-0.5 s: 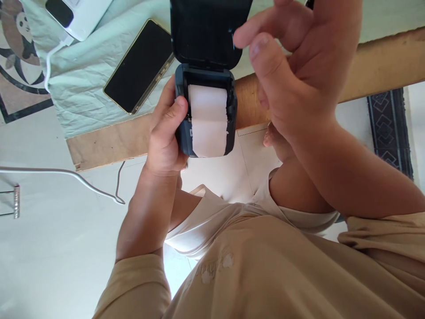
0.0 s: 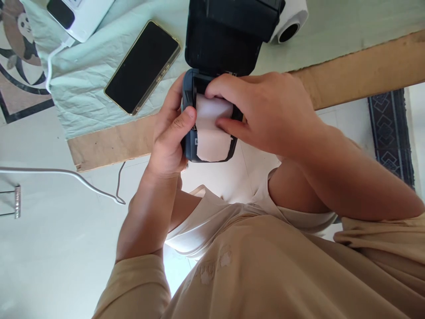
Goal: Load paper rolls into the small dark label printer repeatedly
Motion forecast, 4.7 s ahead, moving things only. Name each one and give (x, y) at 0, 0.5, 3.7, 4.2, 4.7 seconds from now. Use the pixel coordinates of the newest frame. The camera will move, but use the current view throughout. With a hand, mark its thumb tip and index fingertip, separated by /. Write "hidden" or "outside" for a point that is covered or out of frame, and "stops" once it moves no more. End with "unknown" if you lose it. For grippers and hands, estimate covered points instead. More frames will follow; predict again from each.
small dark label printer: hidden (194, 95) hidden (198, 91) (201, 90)
thick paper roll with narrow core: (214, 113) (275, 33) hidden (250, 60) (250, 60)
thin paper roll with wide core: (291, 19) hidden (210, 86) (197, 116) (207, 121)
right hand: (222, 121)/(213, 100) (286, 27)/(254, 30) (216, 92)/(206, 88) (206, 115)/(206, 130) unknown

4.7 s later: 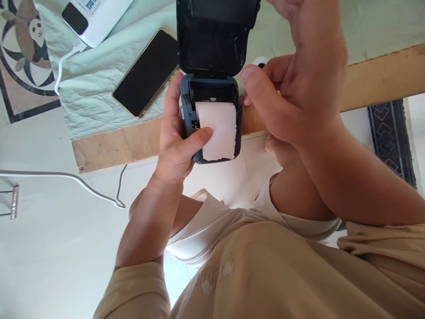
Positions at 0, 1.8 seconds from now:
small dark label printer: (211, 96) (208, 113)
thin paper roll with wide core: (216, 126) (211, 143)
left hand: (211, 130)/(189, 77) (166, 92)/(196, 93)

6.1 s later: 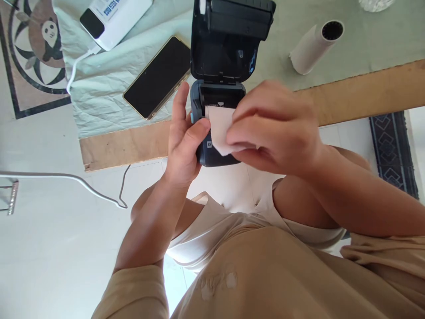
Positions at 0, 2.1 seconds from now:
small dark label printer: (219, 99) (230, 108)
thick paper roll with narrow core: (220, 124) (226, 142)
left hand: (199, 119)/(195, 85) (201, 98)/(223, 77)
right hand: (227, 137)/(226, 146) (235, 108)/(230, 73)

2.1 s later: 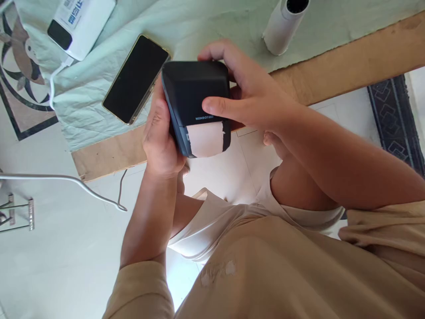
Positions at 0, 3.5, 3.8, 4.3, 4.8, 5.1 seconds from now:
small dark label printer: (198, 105) (182, 85) (180, 88) (184, 83) (192, 87) (182, 80)
thick paper roll with narrow core: (205, 138) (228, 72) stops
thin paper roll with wide core: (285, 25) (281, 28) (275, 24) outside (191, 89) (182, 106)
left hand: (158, 99)/(184, 73) (136, 86)/(172, 85) (140, 85)/(172, 84) (147, 84)/(178, 84) (163, 95)/(177, 81) (145, 92)/(176, 87)
right hand: (202, 104)/(195, 67) (275, 54)/(276, 1) (280, 46)/outside outside (211, 87)/(200, 96) (196, 105)/(193, 122)

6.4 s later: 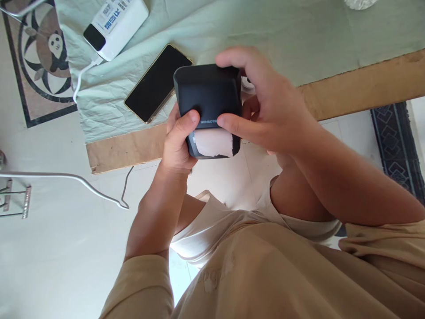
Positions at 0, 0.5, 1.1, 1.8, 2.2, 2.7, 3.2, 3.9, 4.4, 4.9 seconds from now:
small dark label printer: (209, 108) (212, 110) (213, 107) (217, 100) (220, 96) (215, 94) (210, 92) (211, 94) (211, 95) (212, 114)
thick paper roll with narrow core: (247, 85) (247, 85) (247, 85) (247, 85) (247, 85) (247, 85) (247, 85) (252, 82) (269, 49) hidden
thin paper roll with wide core: (213, 142) (216, 145) (218, 136) (219, 115) (220, 113) (237, 112) (333, 20) (312, 36) stops
left hand: (191, 107)/(203, 96) (203, 114)/(207, 90) (187, 90)/(213, 91) (190, 95)/(206, 98) (193, 100)/(205, 101) unknown
right hand: (222, 121)/(211, 68) (221, 126)/(208, 70) (225, 114)/(216, 77) (237, 81)/(246, 72) (233, 104)/(227, 91) (251, 110)/(231, 77) (300, 56)/(316, 25) (243, 101)/(235, 67) (274, 67)/(270, 15) unknown

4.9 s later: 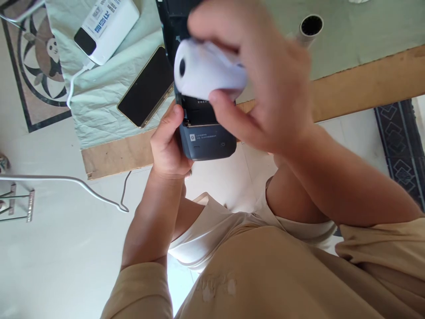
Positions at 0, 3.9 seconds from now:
small dark label printer: (205, 120) (208, 106)
left hand: (175, 99)/(197, 100) (176, 97)/(197, 87)

